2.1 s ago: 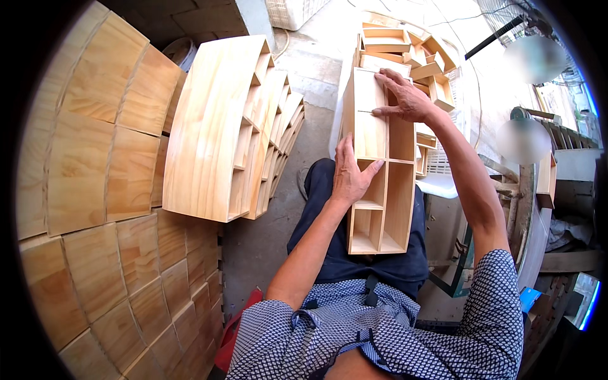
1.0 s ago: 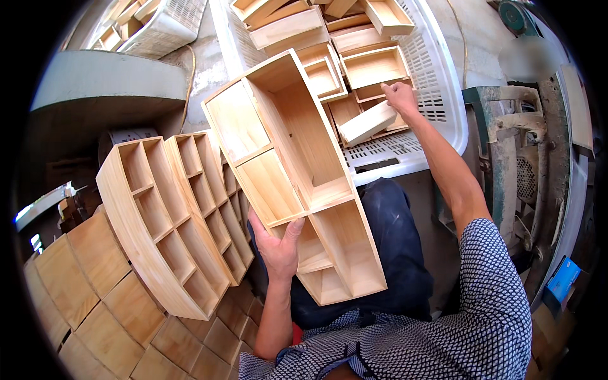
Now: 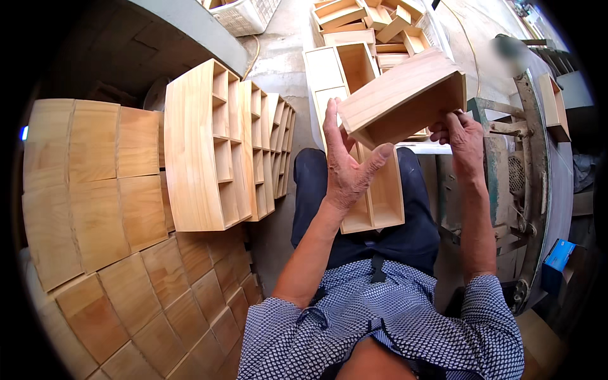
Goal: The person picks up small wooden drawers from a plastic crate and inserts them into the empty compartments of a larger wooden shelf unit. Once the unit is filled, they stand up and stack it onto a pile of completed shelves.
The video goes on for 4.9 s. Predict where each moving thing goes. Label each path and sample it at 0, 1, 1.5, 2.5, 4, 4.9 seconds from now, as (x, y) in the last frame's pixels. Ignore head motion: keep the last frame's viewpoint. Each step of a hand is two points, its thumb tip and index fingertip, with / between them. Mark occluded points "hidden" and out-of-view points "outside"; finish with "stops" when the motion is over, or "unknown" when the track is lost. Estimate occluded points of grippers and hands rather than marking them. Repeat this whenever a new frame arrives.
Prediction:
wooden shelf unit with compartments: (366, 157) (366, 157) (348, 142) (350, 142) (352, 134) (342, 153)
small wooden drawer: (404, 100) (343, 179) (334, 172) (346, 161) (340, 160) (333, 169)
small wooden drawer: hidden hidden hidden hidden (409, 104) (378, 238)
left hand: (385, 145)/(330, 103) (328, 186)/(317, 166) (354, 200)/(341, 176) (346, 183)/(335, 166) (332, 190)/(321, 173) (350, 228)/(353, 209)
right hand: (449, 110)/(439, 117) (398, 195)/(375, 129) (384, 185)/(347, 131) (356, 182)/(345, 141) (431, 117)/(429, 101) (413, 290)/(431, 195)

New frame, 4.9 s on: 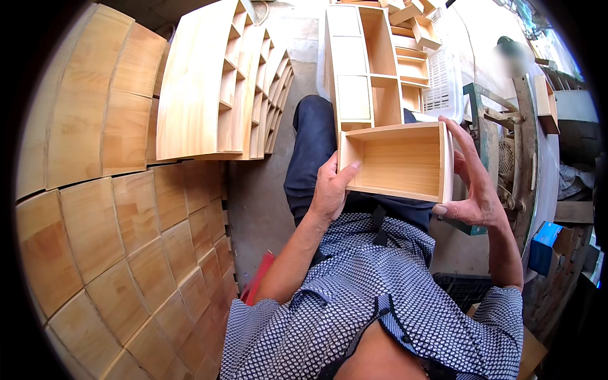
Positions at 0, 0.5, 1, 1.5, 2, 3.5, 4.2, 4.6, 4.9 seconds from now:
wooden shelf unit with compartments: (366, 81) (366, 81) (366, 81) (366, 81) (359, 86) (379, 72) (365, 68) (355, 70) (368, 63)
small wooden drawer: (353, 97) (353, 97) (353, 97) (353, 97) (351, 95) (363, 88) (348, 99) (342, 107) (354, 94)
small wooden drawer: (394, 161) (378, 194) (378, 189) (379, 150) (371, 147) (355, 151) (342, 168) (339, 173) (344, 165)
left hand: (357, 163)/(358, 147) (394, 155)/(405, 137) (400, 168)/(412, 146) (336, 143)/(329, 128) (344, 147)/(339, 131) (356, 127)/(329, 109) (338, 147)/(304, 135) (334, 154)/(300, 140) (340, 144)/(314, 131)
right hand: (433, 218)/(449, 121) (424, 136)/(392, 112) (421, 214)/(393, 117) (416, 187)/(402, 106) (398, 180)/(378, 110) (438, 104)/(435, 105) (406, 97)/(406, 104) (408, 86)/(407, 89) (418, 84)/(418, 92)

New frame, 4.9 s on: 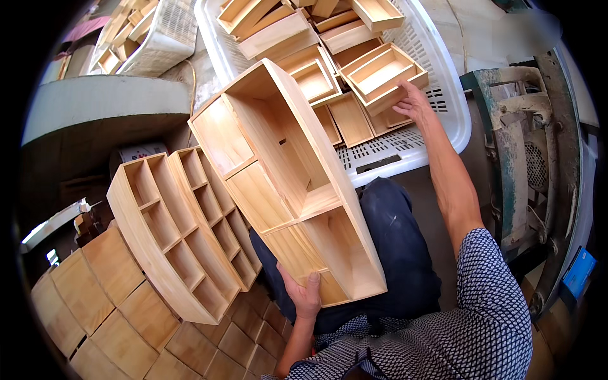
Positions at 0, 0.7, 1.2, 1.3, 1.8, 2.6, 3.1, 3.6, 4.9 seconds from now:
wooden shelf unit with compartments: (290, 192) (290, 242) (290, 260) (292, 262) (288, 267) (282, 266) (281, 264) (277, 268) (290, 243)
small wooden drawer: (294, 249) (292, 263) (290, 271) (291, 272) (289, 272) (287, 272) (289, 271) (286, 274) (292, 260)
small wooden drawer: (326, 288) (328, 277) (330, 272) (332, 270) (335, 265) (339, 266) (342, 265) (340, 267) (334, 268)
large wooden drawer: (385, 80) (375, 96) (422, 105) (455, 109) (267, 244) (279, 189) (254, 185) (270, 163) (251, 215)
small wooden drawer: (382, 73) (359, 87) (372, 119) stops
left hand: (313, 272)/(287, 253) (316, 258)/(291, 239) (319, 253)/(290, 232) (321, 253)/(291, 231) (325, 249)/(291, 227) (328, 248)/(292, 227) (330, 248)/(294, 227) (328, 250)/(293, 229) (326, 253)/(292, 233)
right hand: (396, 82)/(400, 86) (388, 110)/(399, 88) (439, 80)/(447, 83) (479, 90)/(477, 83) (426, 147)/(426, 94) (317, 86)/outside (220, 112)/outside (259, 119)/(279, 60) (294, 150)/(316, 89)

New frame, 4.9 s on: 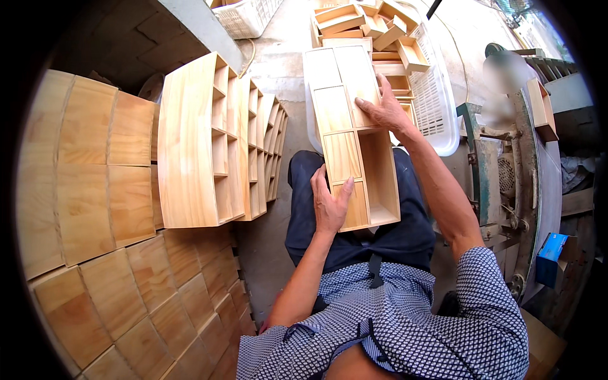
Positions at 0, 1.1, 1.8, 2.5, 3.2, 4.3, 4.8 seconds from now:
wooden shelf unit with compartments: (351, 135) (350, 132) (350, 134) (347, 133) (333, 140) (323, 142) (333, 138)
small wooden drawer: (342, 156) (339, 156) (338, 157) (334, 158) (321, 173) (316, 193) (326, 177)
small wooden drawer: (351, 204) (350, 206) (349, 206) (347, 206) (342, 217) (341, 226) (344, 217)
large wooden drawer: (359, 85) (360, 86) (359, 86) (355, 84) (338, 100) (326, 118) (345, 102)
left hand: (353, 181)/(326, 164) (349, 182)/(326, 166) (349, 181)/(327, 166) (346, 181)/(324, 167) (338, 193)/(313, 180) (336, 208)/(302, 194) (342, 197)/(316, 181)
right hand: (356, 100)/(376, 76) (364, 121)/(373, 98) (358, 124)/(367, 106) (351, 125)/(370, 106) (420, 138)/(418, 140) (413, 131)/(415, 132) (408, 128)/(416, 120)

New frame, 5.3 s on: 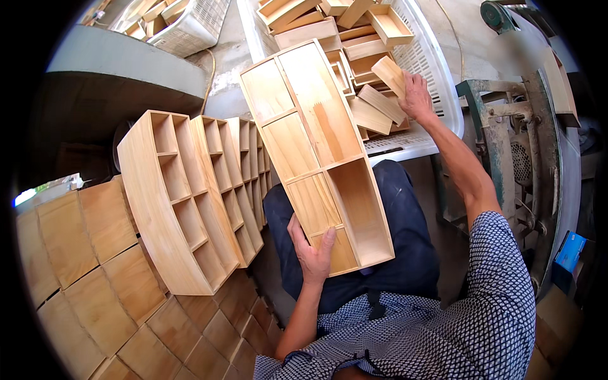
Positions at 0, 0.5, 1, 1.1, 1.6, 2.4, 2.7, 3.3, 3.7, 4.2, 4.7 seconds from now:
small wooden drawer: (313, 203) (313, 193) (323, 184) (325, 183) (325, 184) (325, 184) (325, 185) (324, 187) (322, 191) (320, 186) (314, 177)
small wooden drawer: (337, 252) (338, 244) (352, 232) (353, 231) (354, 231) (354, 232) (354, 233) (354, 236) (351, 240) (348, 235) (340, 225)
large wooden drawer: (392, 80) (449, 58) (403, 302) (392, 303) (364, 291) (357, 291) (358, 277) (364, 225) (364, 213) (367, 207) (366, 191)
left hand: (332, 230)/(300, 212) (330, 220)/(301, 203) (334, 211)/(307, 193) stops
right hand: (401, 98)/(402, 71) (477, 61)/(482, 44) (492, 260)/(507, 199) (468, 262)/(489, 206) (407, 252)/(433, 215) (390, 255)/(416, 215) (375, 248)/(397, 209) (362, 218)/(375, 188) (356, 218)/(372, 191) (380, 193)/(390, 169) (369, 166)/(360, 167)

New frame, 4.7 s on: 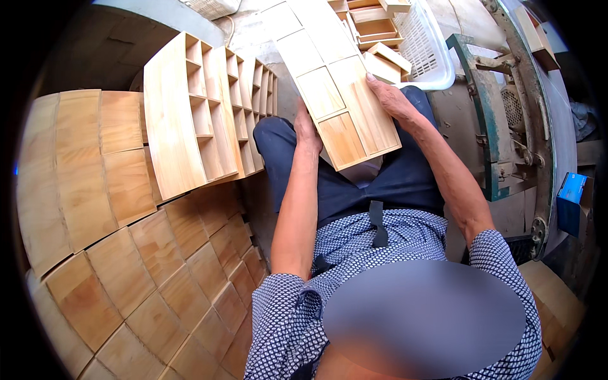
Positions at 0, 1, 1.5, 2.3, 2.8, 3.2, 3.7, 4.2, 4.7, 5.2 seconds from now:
wooden shelf unit with compartments: (328, 71) (327, 85) (330, 97) (412, 8) hidden hidden hidden (575, 307) (554, 347) hidden
small wooden drawer: (319, 92) (324, 113) (334, 135) (418, 63) hidden hidden hidden (569, 313) hidden hidden
small wooden drawer: (341, 140) (345, 157) (353, 168) (451, 134) (593, 164) (591, 231) hidden (540, 346) hidden hidden
large wooden drawer: (325, 28) (324, 39) (336, 61) outside hidden hidden hidden hidden hidden hidden
large wooden drawer: (366, 104) (367, 122) (376, 136) (481, 104) hidden (596, 212) hidden (550, 333) hidden hidden
left hand: (301, 96)/(319, 92) (317, 105)/(327, 100) (317, 121)/(324, 120) (350, 27)/(363, 34) (503, 7)/(508, 23) unknown
right hand: (367, 75)/(361, 88) (358, 79)/(358, 71) (355, 57)/(356, 53) (502, 15)/(484, 8) unknown

